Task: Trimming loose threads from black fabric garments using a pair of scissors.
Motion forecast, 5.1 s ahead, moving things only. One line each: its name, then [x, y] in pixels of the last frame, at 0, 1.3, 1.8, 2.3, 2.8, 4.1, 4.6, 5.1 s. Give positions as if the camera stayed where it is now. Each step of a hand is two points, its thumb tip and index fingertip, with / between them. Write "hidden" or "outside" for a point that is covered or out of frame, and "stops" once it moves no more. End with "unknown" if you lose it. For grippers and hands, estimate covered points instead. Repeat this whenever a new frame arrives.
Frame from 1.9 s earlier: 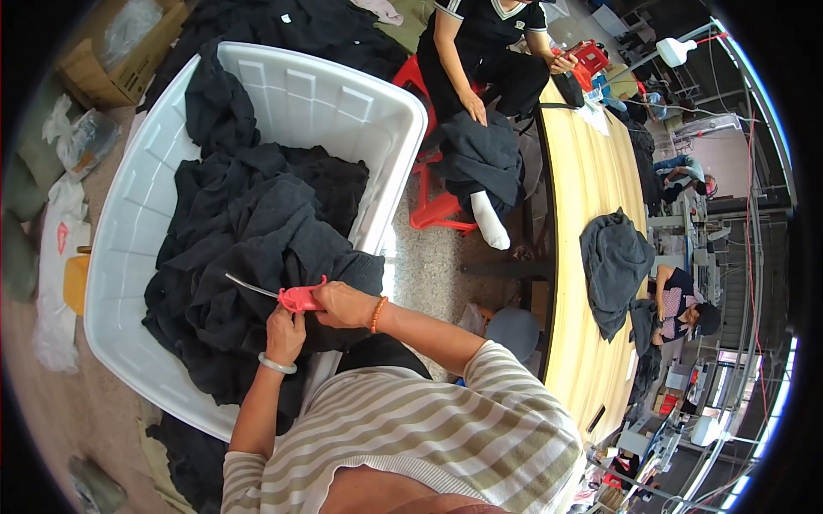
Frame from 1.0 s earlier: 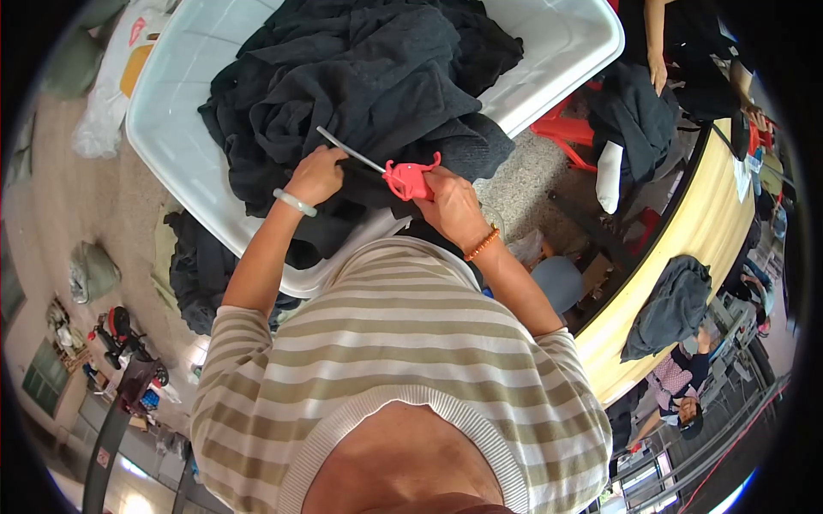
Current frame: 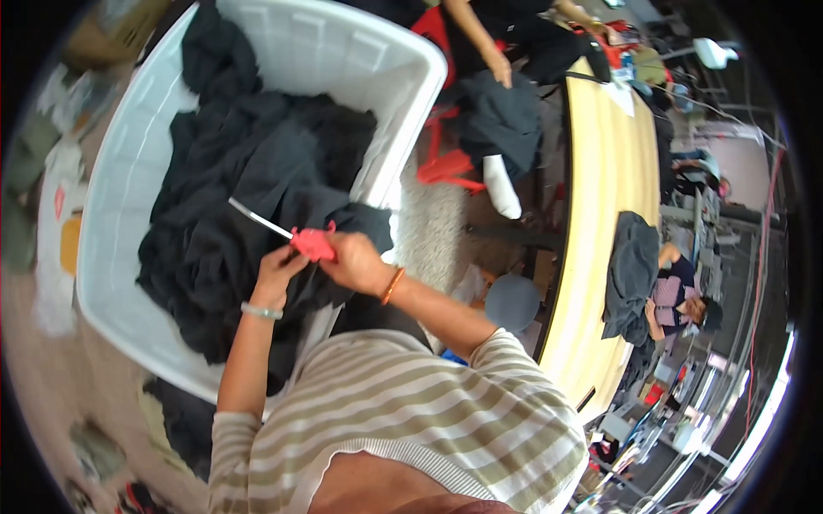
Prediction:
red air blow gun with metal nozzle: [312, 243] [312, 249] [310, 251] [307, 261] [355, 237] [302, 252] [285, 270] [295, 281]
black knit garment: [283, 206] [287, 191] [286, 190] [283, 196] [273, 240] [273, 215] stops
left hand: [306, 258]/[310, 250] [309, 272]/[311, 258] [307, 269]/[309, 258] [301, 278]/[307, 268] [259, 278]/[267, 266] [274, 255]/[275, 245] [259, 260]/[257, 258] [288, 274]/[285, 267]
right hand: [324, 262]/[327, 250] [324, 270]/[332, 258] [330, 271]/[331, 261] [327, 273]/[327, 265] [339, 263]/[354, 248] [302, 278]/[308, 263] [300, 281]/[307, 273] [315, 291]/[318, 281]

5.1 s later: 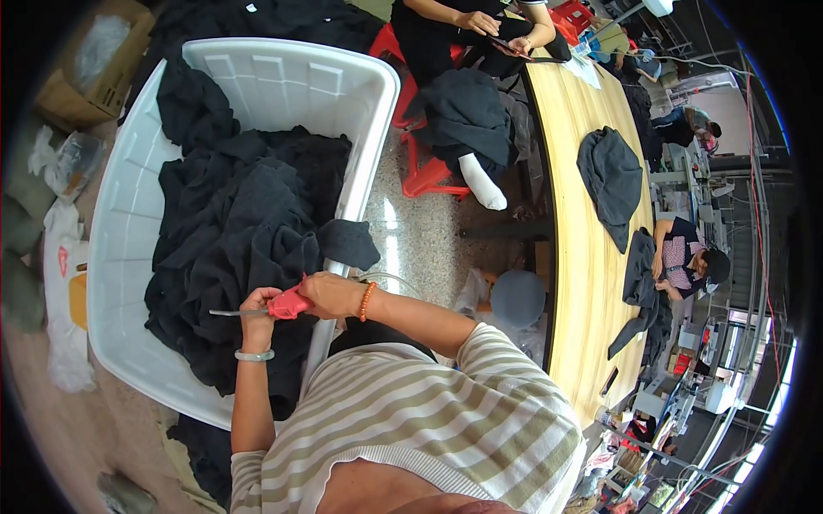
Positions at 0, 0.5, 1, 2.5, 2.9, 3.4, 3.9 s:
red air blow gun with metal nozzle: [289, 303] [297, 257] [299, 273] [320, 307] [311, 295] [300, 300] [307, 292]
black knit garment: [260, 242] [259, 256] [250, 272] [263, 270] [270, 246] [267, 240] [272, 235]
left hand: [283, 299]/[279, 292] [291, 289]/[289, 286] [291, 286]/[290, 282] [311, 313]/[306, 306] [312, 295]/[308, 291] [290, 298]/[294, 297] [308, 309]/[308, 297]
right hand: [310, 311]/[310, 300] [301, 285]/[309, 279] [311, 303]/[310, 294] [337, 317]/[334, 308] [330, 310]/[331, 298] [320, 311]/[316, 299] [323, 311]/[325, 297]

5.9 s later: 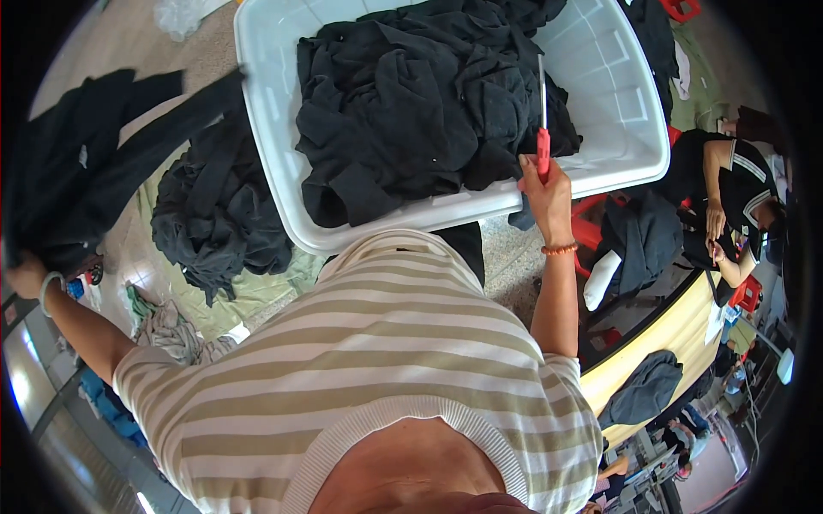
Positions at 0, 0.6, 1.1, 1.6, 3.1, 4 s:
red air blow gun with metal nozzle: [543, 150] [547, 190] [547, 192] [566, 184] [553, 158] [493, 224]
black knit garment: [431, 116] [431, 116] [465, 111] [499, 100] [447, 101] [453, 118]
right hand: [523, 162]/[528, 164] [536, 201]/[539, 198] [537, 204]/[540, 200] [555, 196]/[559, 193] [539, 172]/[545, 176] [491, 242]/[503, 234]

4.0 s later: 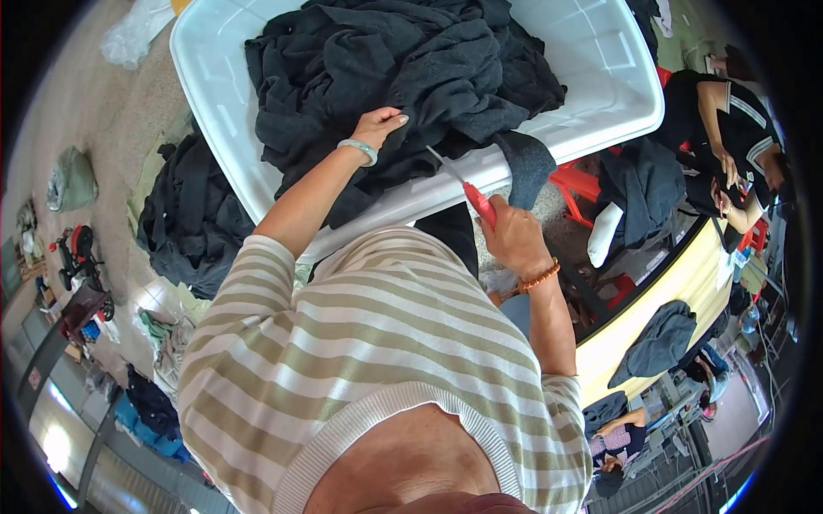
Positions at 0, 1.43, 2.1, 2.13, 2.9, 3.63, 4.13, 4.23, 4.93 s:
red air blow gun with metal nozzle: [478, 203] [458, 205] [452, 126] [443, 126] [423, 304] [540, 388] [504, 400] [500, 402] [537, 354]
black knit garment: [418, 93] [425, 90] [449, 158] [437, 154] [401, 146] [633, 236] [588, 465] [581, 466] [583, 418]
left hand: [408, 120]/[407, 122] [394, 96]/[381, 97] [453, 268]/[445, 257] [452, 278]/[438, 264] [443, 88]/[457, 91] [630, 407]/[677, 393] outside outside outside
right hand: [479, 222]/[491, 212] [464, 222]/[475, 211] [433, 141]/[434, 150] [426, 144]/[428, 152] [418, 327]/[430, 332] [521, 400]/[518, 391] [498, 399]/[491, 397] [496, 402]/[488, 400] [527, 361]/[527, 360]

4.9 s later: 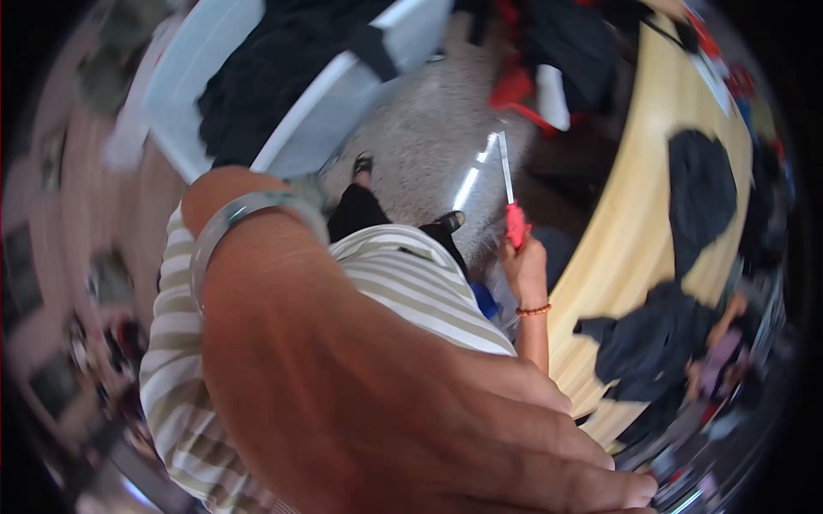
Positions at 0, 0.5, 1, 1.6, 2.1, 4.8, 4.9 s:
red air blow gun with metal nozzle: [516, 224] [366, 126] [343, 116] [355, 108] [362, 109] [272, 18] [294, 32]
black knit garment: hidden [247, 52] [262, 69] [279, 77] [270, 77] [201, 79] [215, 61]
left hand: [439, 479]/[540, 445] [232, 80]/[242, 74] [248, 66]/[251, 72] [275, 98]/[257, 97] [244, 102]/[228, 96] [118, 54]/[127, 50] [180, 94]/[181, 83]
right hand: [506, 238]/[510, 240] [362, 138]/[369, 141] [333, 127]/[343, 132] [348, 117]/[361, 121] [356, 117]/[366, 119] [265, 36]/[279, 39] [284, 52]/[299, 51]

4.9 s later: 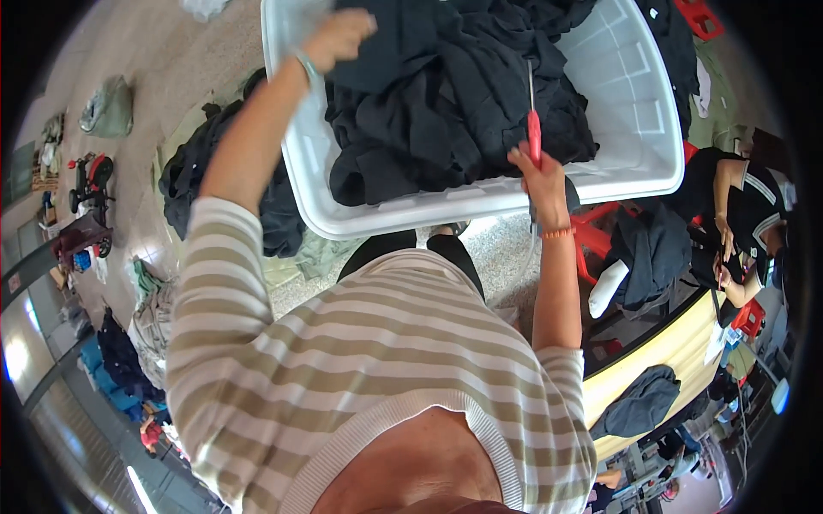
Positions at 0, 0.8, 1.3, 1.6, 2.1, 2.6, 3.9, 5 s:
red air blow gun with metal nozzle: [534, 135] [508, 93] [580, 78] [537, 143] [519, 185] [518, 192] [549, 236] [563, 234]
black knit garment: [431, 51] [442, 99] [485, 109] [402, 86] [456, 113] [449, 110] [472, 107] [473, 122]
left hand: [361, 46]/[370, 31] [396, 105]/[396, 99] [418, 86]/[438, 87] [241, 20]/[279, 13] [425, 111]/[419, 110] [395, 63]/[415, 56] [494, 136]/[500, 137] [513, 198]/[511, 191]
right hand: [512, 150]/[516, 149] [490, 123]/[491, 121] [559, 130]/[552, 108] [512, 168]/[516, 173] [498, 197]/[502, 206] [501, 217]/[502, 217] [533, 254]/[546, 249] [566, 249]/[575, 240]

